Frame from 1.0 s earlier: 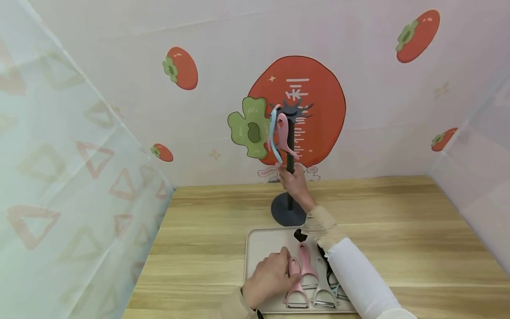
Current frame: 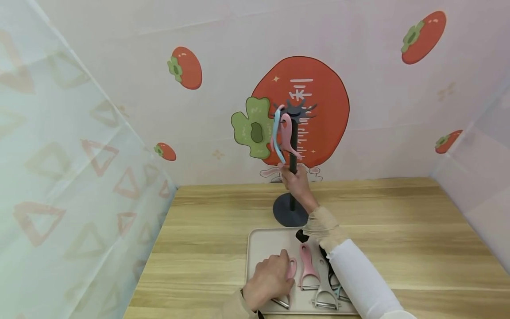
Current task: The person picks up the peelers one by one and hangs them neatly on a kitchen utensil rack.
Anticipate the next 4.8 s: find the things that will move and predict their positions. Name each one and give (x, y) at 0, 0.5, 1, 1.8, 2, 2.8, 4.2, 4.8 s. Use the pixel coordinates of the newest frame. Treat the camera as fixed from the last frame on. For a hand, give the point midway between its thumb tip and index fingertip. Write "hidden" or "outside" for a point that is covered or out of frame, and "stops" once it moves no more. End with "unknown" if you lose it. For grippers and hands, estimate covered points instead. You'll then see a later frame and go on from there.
pink peeler: (288, 280) (287, 276) (280, 262) (263, 233) (262, 226) (253, 171) (260, 130) (269, 121)
left hand: (286, 274) (283, 275) (278, 263) (265, 232) (264, 223) (250, 167) (257, 128) (265, 120)

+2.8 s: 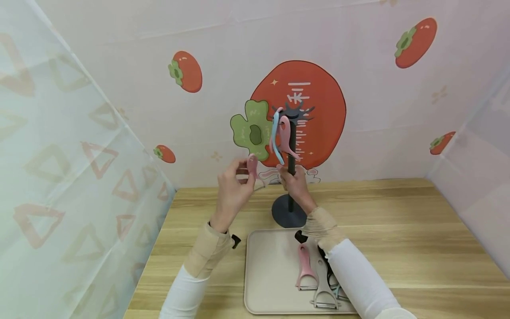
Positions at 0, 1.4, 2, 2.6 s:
pink peeler: (253, 172) (259, 132) (268, 123) (275, 116)
left hand: (250, 168) (257, 130) (264, 122) (271, 117)

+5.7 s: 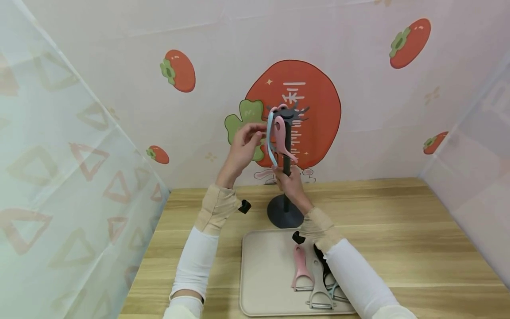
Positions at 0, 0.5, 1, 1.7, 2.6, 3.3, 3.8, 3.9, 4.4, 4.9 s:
light blue peeler: (335, 292) (335, 292) (335, 292) (335, 292) (335, 292) (334, 273) (334, 273) (335, 273) (329, 257) (315, 233)
left hand: (260, 130) (261, 148) (273, 161) (296, 172) (292, 173) stops
right hand: (274, 175) (272, 177) (294, 187) (317, 219) (339, 261) (338, 275) (337, 276) (338, 276) (335, 258) (325, 237)

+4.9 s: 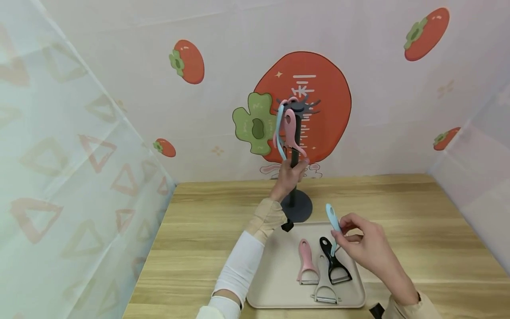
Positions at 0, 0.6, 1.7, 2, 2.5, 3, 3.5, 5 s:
light blue peeler: (335, 229) (330, 199) (321, 150) (315, 142) (309, 136) (305, 136) stops
right hand: (333, 232) (328, 206) (319, 155) (313, 147) (308, 141) (304, 140) (302, 139) (318, 169)

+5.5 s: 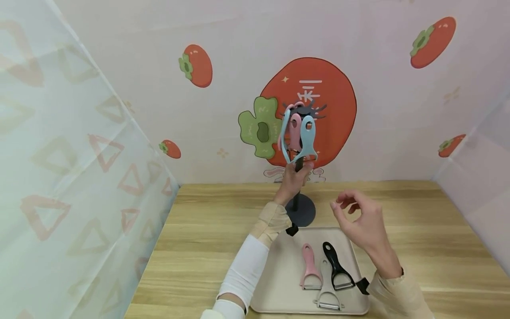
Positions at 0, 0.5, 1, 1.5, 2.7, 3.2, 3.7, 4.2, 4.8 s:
black peeler: (336, 266) (336, 266) (336, 266) (335, 261) (338, 251) (340, 236) (341, 217) (343, 196) (340, 174)
right hand: (333, 203) (330, 227) (329, 250) (327, 260) (332, 248) (335, 232) (338, 214) (339, 193) (337, 170)

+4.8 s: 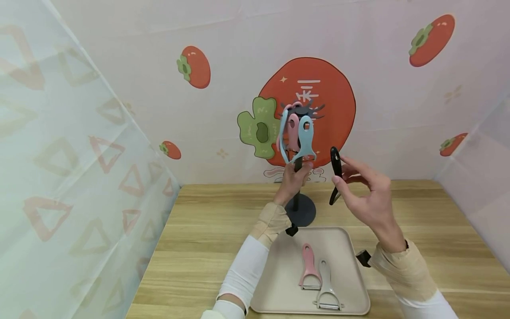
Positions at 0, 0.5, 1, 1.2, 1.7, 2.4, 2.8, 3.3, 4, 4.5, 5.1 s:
black peeler: (336, 175) (333, 163) (331, 149) (331, 144) (330, 138) (326, 137) (323, 137) (321, 137) stops
left hand: (303, 173) (303, 173) (308, 164) (307, 168) (303, 173) stops
right hand: (336, 170) (332, 159) (330, 145) (330, 141) (328, 136) (324, 135) (322, 135) (319, 134) (317, 134) (317, 136) (319, 140)

